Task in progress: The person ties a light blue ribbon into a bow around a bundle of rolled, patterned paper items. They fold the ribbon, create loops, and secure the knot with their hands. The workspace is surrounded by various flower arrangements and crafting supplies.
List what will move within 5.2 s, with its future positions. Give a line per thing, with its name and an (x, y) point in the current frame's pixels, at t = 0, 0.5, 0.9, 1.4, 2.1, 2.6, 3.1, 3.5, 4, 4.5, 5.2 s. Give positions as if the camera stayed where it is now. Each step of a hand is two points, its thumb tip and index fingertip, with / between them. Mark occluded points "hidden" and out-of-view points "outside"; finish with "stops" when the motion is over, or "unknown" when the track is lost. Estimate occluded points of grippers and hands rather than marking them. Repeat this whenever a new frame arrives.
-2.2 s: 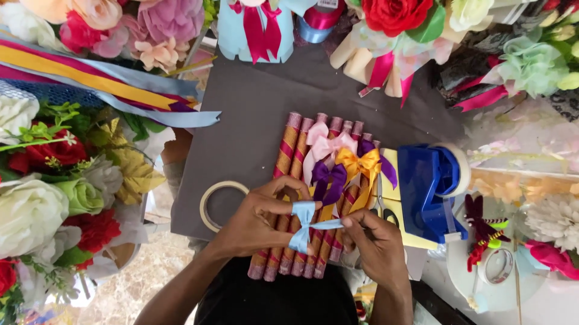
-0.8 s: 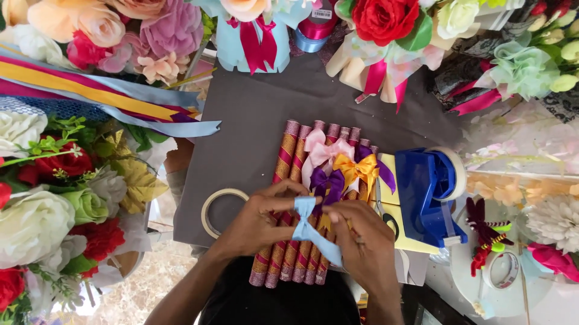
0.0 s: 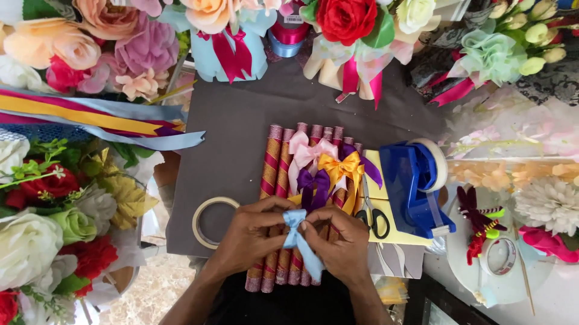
light blue ribbon bow: (295, 228) (291, 236) (285, 225) (297, 223) (298, 231) (300, 228) (303, 233) (311, 230) (305, 217) (309, 220) (302, 210)
left hand: (301, 236)/(305, 220) (290, 239)/(296, 233) (284, 230)/(290, 219) (291, 231)/(294, 218) (295, 240)/(290, 235) (294, 239)/(291, 238) (298, 252)/(297, 246) (304, 244)/(300, 235) (294, 223)/(297, 220) (306, 250)/(303, 241) (293, 233)/(299, 232)
right hand: (302, 224)/(305, 218) (304, 243)/(306, 238) (314, 235)/(319, 236) (318, 229)/(304, 222) (307, 232)/(301, 223) (307, 226)/(302, 225) (308, 227)/(300, 229) (315, 230)/(311, 225) (321, 221)/(318, 218) (321, 215)/(319, 212) (308, 245)/(313, 227)

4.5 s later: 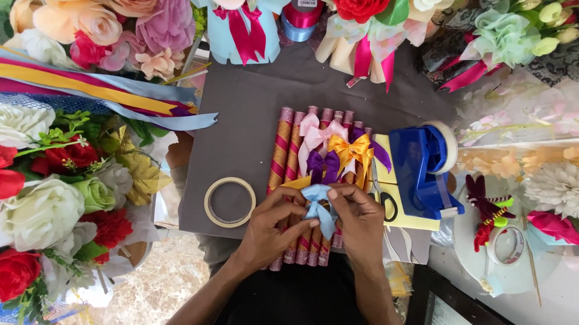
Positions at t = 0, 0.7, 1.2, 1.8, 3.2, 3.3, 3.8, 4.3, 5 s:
light blue ribbon bow: (317, 200) (311, 189) (304, 187) (310, 195) (284, 186) stops
light blue satin ribbon: (121, 109) (121, 109) (121, 109) (121, 109) (121, 109) (121, 109) (121, 109) (78, 90) (171, 131)
left hand: (315, 224)/(311, 215) (303, 207)/(308, 207) (297, 205)/(305, 202) (290, 200)/(300, 191) (256, 188)/(257, 176) (243, 198)/(244, 190) (237, 224)/(240, 221) (214, 213)/(218, 212) (154, 144)/(168, 129)
right hand: (330, 192)/(328, 190) (316, 219)/(322, 201) (305, 214)/(309, 199) (313, 221)/(314, 212) (319, 203)/(321, 190) (316, 199)/(318, 185) (149, 126)/(148, 114) (120, 121)/(131, 125) (211, 182)/(214, 179)

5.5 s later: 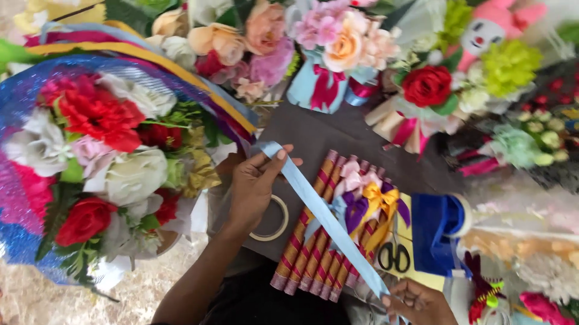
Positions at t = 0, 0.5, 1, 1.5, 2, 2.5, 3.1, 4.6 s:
light blue satin ribbon: (321, 214) (348, 235) (349, 226) (351, 236) (351, 232) (347, 235) stops
left hand: (284, 154)/(293, 146) (361, 224)/(369, 208) (340, 219)/(344, 233) (355, 247)/(357, 263) (350, 225)/(355, 236) (353, 218)/(356, 240) (354, 226)/(362, 241) (348, 211)/(343, 232)
right hand: (382, 300)/(387, 301) (391, 255)/(376, 231) (368, 239)/(364, 246) (363, 240)/(363, 245) (360, 247)/(351, 201) (356, 232)/(347, 221) (355, 227)/(347, 216) (366, 221)/(360, 214)

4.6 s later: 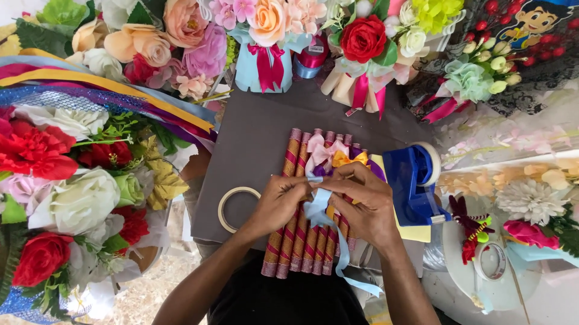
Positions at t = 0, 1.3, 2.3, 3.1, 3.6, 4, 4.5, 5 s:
light blue satin ribbon: (319, 209) (330, 198) (301, 178) (315, 194) (319, 204) (354, 208) (344, 179) (337, 183)
left hand: (312, 184)/(311, 205) (269, 160)/(275, 180) (283, 151)/(307, 147) (319, 163)/(313, 126) (320, 167)/(312, 128) (327, 182)/(324, 143) (345, 222)/(345, 195) (352, 228)/(348, 184)
right hand: (326, 189)/(317, 184) (344, 184)/(343, 161) (304, 201)/(304, 206) (317, 229)/(326, 237) (327, 249)/(331, 256) (404, 239)/(390, 243) (367, 102)/(355, 104) (345, 115)/(339, 120)

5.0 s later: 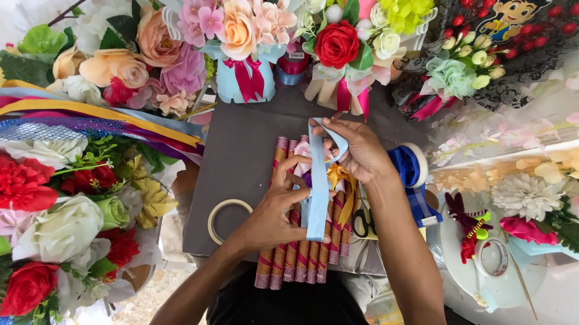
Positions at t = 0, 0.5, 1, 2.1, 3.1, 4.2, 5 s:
light blue satin ribbon: (318, 191) (311, 201) (293, 184) (306, 186) (325, 207) (305, 193) (308, 182)
left hand: (333, 238)/(328, 193) (328, 235)/(325, 189) (311, 204)/(303, 162) (313, 199)/(310, 167) (338, 238)/(320, 215) (314, 198)/(311, 169) (306, 199)/(307, 196)
right hand: (324, 122)/(319, 127) (311, 133)/(312, 139) (296, 186)/(287, 182) (344, 202)/(330, 204) (320, 140)/(313, 148) (312, 224)/(311, 214) (265, 251)/(281, 185)

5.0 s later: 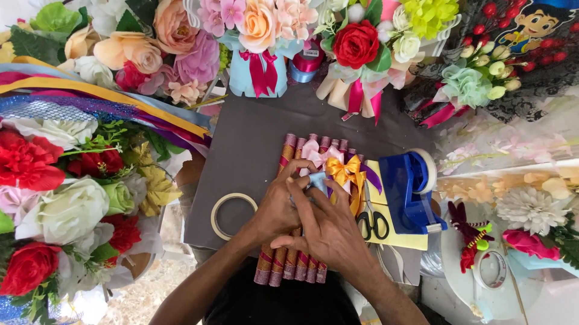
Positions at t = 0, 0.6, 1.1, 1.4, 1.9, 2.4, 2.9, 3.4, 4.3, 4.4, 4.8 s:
light blue satin ribbon: (318, 181) (315, 199) (318, 202) (332, 207) (325, 207) (322, 207) (320, 207) (324, 209) (322, 202) (322, 203) (318, 197)
left hand: (314, 198)/(314, 195) (329, 217)/(329, 174) (330, 220)/(328, 190) (340, 230)/(334, 208) (338, 231)/(334, 211) (334, 231)/(328, 214) (335, 228)/(329, 208) (339, 228)/(333, 205) (335, 218)/(328, 201) (335, 218)/(325, 203) (330, 211)/(316, 203)
right hand: (272, 248)/(291, 183) (323, 211)/(310, 193) (340, 215)/(342, 214) (334, 202)/(340, 202) (332, 201)/(327, 194) (328, 212)/(321, 203) (328, 210)/(321, 205) (331, 204)/(333, 215) (319, 207)/(328, 208) (321, 205)/(329, 203) (319, 204)/(322, 185)

